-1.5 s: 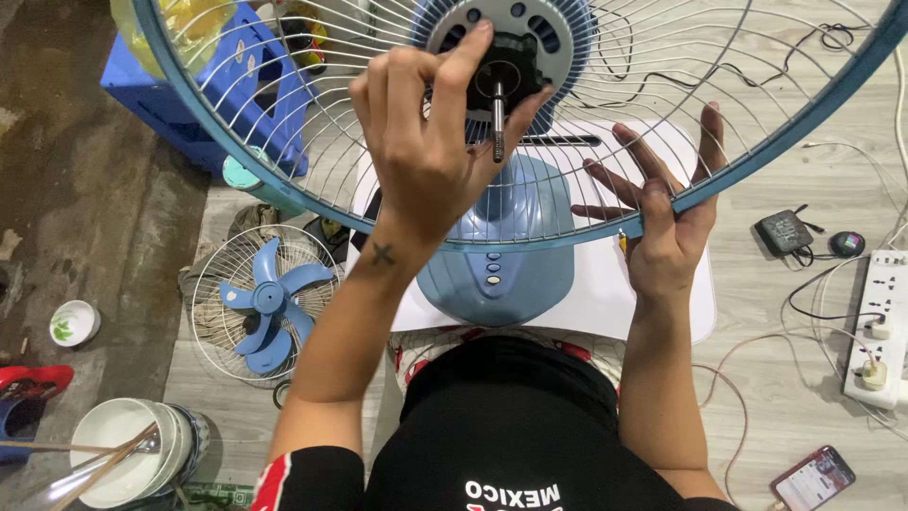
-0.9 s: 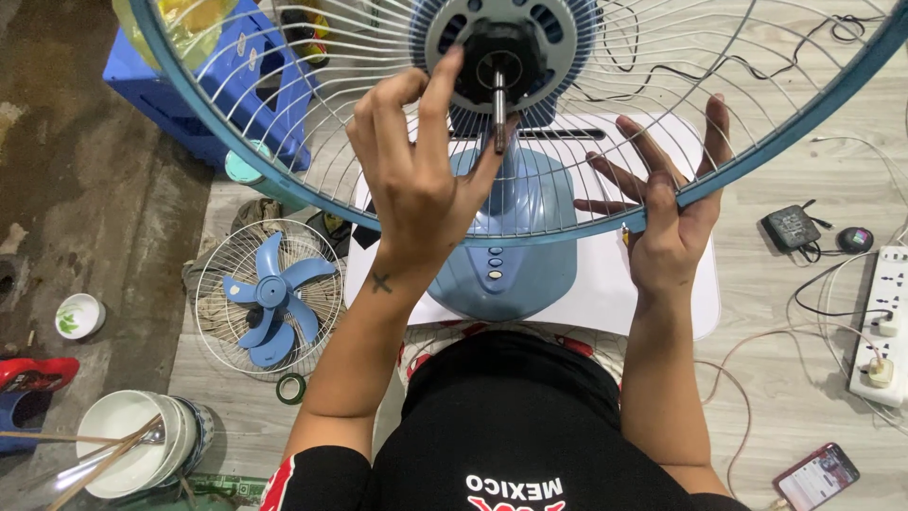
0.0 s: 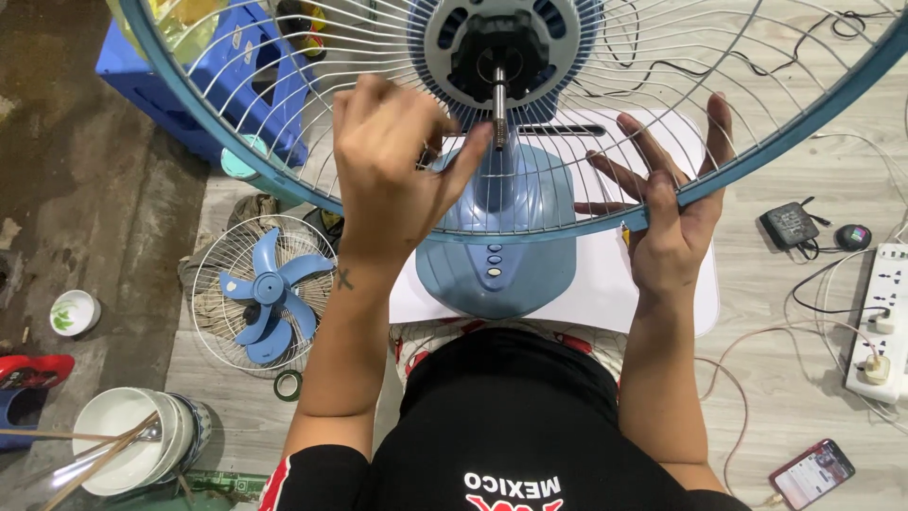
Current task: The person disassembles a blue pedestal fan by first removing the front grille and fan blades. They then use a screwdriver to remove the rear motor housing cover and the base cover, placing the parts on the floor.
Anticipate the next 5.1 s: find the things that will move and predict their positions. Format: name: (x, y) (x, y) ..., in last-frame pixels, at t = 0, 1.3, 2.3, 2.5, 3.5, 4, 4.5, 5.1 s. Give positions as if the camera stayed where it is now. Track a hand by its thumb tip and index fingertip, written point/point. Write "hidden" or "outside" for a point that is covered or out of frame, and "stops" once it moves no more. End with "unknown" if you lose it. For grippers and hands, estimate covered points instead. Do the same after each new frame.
left hand: (493, 121)/(451, 140) (502, 113)/(455, 72) (514, 99)/(469, 46) (519, 100)/(460, 69) (501, 116)/(462, 130) (501, 103)/(489, 32) (514, 93)/(487, 39) (532, 112)/(447, 77)
right hand: (654, 172)/(724, 106) (534, 237)/(562, 154) (535, 237)/(564, 159) (535, 238)/(563, 157) (536, 241)/(556, 157) stops

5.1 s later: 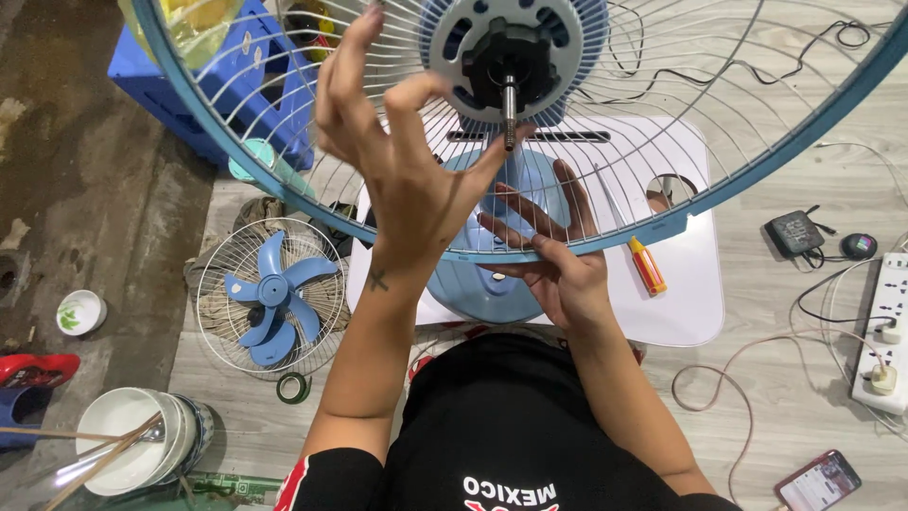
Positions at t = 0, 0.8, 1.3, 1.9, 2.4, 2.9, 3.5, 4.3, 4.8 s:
black plastic lock nut: (509, 62) (501, 140) (508, 129) (432, 192) (302, 284) (308, 318) (259, 322) (277, 303) (262, 308)
blue-rimmed wire fan grille: (511, 60) (481, 72) (500, 105) (423, 156) (285, 265) (299, 303) (243, 328) (264, 304) (240, 317)
left hand: (536, 118)/(451, 82) (538, 171)/(485, 115) (472, 171)/(469, 160) (423, 229)/(398, 207) (297, 288)/(284, 267) (295, 322)/(263, 240) (245, 324)/(235, 270) (263, 301)/(249, 276) (495, 198)/(453, 108)
right hand: (535, 248)/(558, 164) (544, 271)/(568, 183) (569, 297)/(591, 207) (557, 315)/(561, 221) (444, 348)/(430, 282) (420, 373)/(401, 345) (450, 379)/(429, 363) (471, 370)/(449, 354) (616, 267)/(611, 247)

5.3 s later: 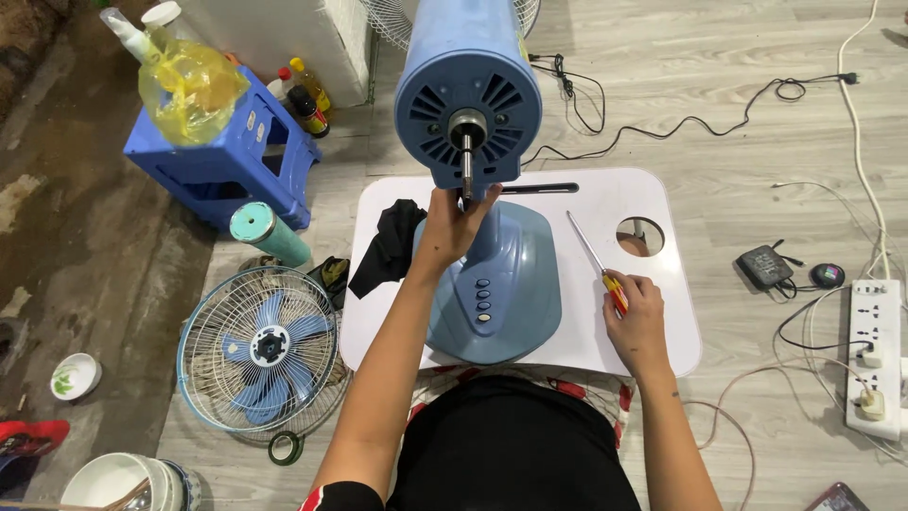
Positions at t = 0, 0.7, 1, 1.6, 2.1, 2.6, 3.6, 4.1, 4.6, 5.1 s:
blue fan body with motor and base: (480, 206) (477, 203) (473, 204) (479, 202) (476, 199) (485, 198) (479, 208) (467, 212) stops
red and yellow screwdriver: (609, 278) (606, 275) (606, 274) (602, 272) (604, 272) (608, 273) (603, 281) (636, 275) (678, 294) (654, 280)
left hand: (495, 193)/(486, 172) (496, 182)/(462, 141) (504, 176)/(453, 134) (511, 169)/(468, 142) (491, 210)/(449, 153) (527, 143)/(515, 50) (514, 126)/(533, 50) (526, 96)/(537, 62) (538, 90)/(539, 62) (543, 89)/(539, 62)
right hand: (607, 300)/(607, 272) (606, 295)/(607, 269) (605, 293)/(607, 268) (602, 293)/(603, 267) (604, 292)/(605, 266) (608, 295)/(610, 267) (607, 303)/(610, 280) (639, 287)/(658, 276) (691, 355)/(772, 345) (659, 338)/(757, 326)

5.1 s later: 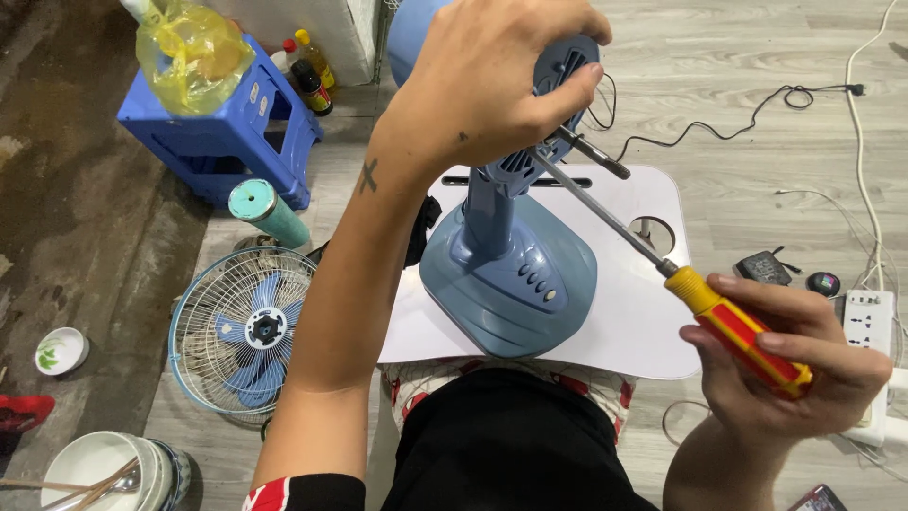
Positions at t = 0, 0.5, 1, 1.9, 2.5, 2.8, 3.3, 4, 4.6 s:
left hand: (597, 71)/(595, 42) (600, 76)/(595, 42) (600, 73)/(596, 45) (593, 67)/(594, 32) (484, 156)/(501, 154) (543, 202)/(568, 189) (567, 189)/(582, 180) (483, 125)/(461, 29) (509, 158)/(485, 49)
right hand: (684, 337)/(793, 330) (724, 370)/(810, 350) (698, 355)/(745, 385) (710, 364)/(814, 391) (731, 366)/(862, 378) (729, 369)/(893, 401) (752, 414)/(877, 348) (736, 391)/(867, 367) (724, 372)/(860, 421)

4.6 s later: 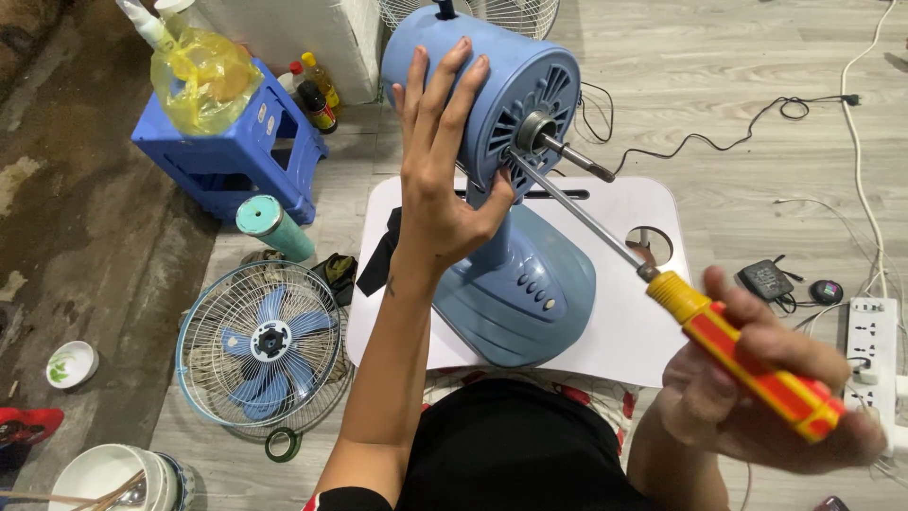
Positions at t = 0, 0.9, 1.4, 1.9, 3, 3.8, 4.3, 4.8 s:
red and yellow screwdriver: (664, 287) (680, 279) (686, 273) (749, 242) (592, 254) (589, 262) stops
left hand: (507, 171)/(483, 69) (508, 164)/(513, 152) (511, 161)/(517, 148) (506, 160)/(490, 165) (524, 143)/(499, 144) (487, 203)/(458, 200) (281, 353)/(273, 353) (297, 294)/(290, 291)
right hand: (719, 377)/(847, 422) (748, 388)/(863, 369) (746, 362)/(870, 376) (772, 268)/(768, 257) (605, 273)/(607, 266) (601, 280)/(604, 271) (590, 277)/(596, 275) (591, 275)/(598, 268)

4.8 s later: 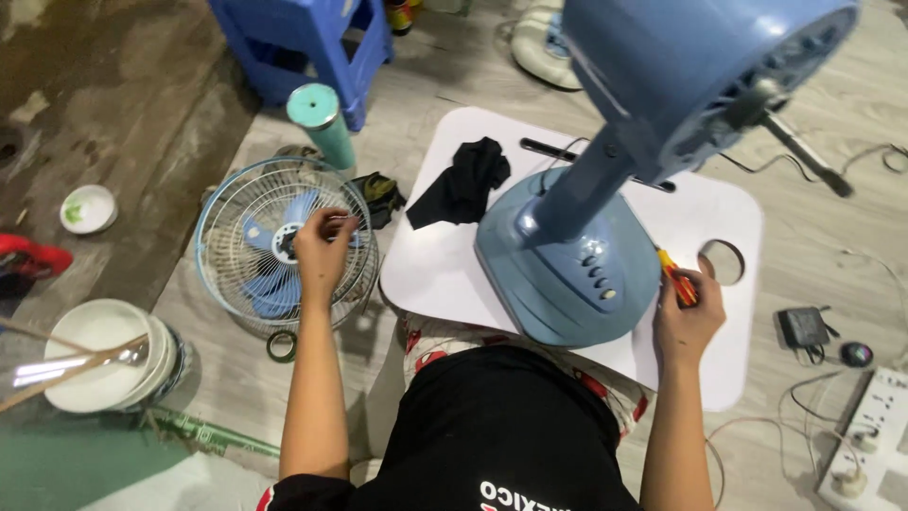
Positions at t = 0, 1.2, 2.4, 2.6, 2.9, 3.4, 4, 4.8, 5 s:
blue fan body with motor and base: (603, 163) (603, 163) (684, 190) (681, 190) (686, 194) (684, 196) (685, 199) stops
red and yellow screwdriver: (667, 263) (667, 266) (878, 271) (879, 271) (870, 261) outside outside outside outside
black cloth: (461, 185) (451, 266) (634, 300) stops
left hand: (354, 220)/(346, 215) (464, 214)/(461, 213) (788, 141)/outside (770, 149)/outside (776, 152)/outside (775, 156)/outside (750, 149)/(862, 13) (731, 142)/(851, 18) (723, 139)/(841, 18)
right hand: (665, 277)/(677, 272) (666, 287)/(675, 274) outside outside (897, 327)/outside outside outside outside outside

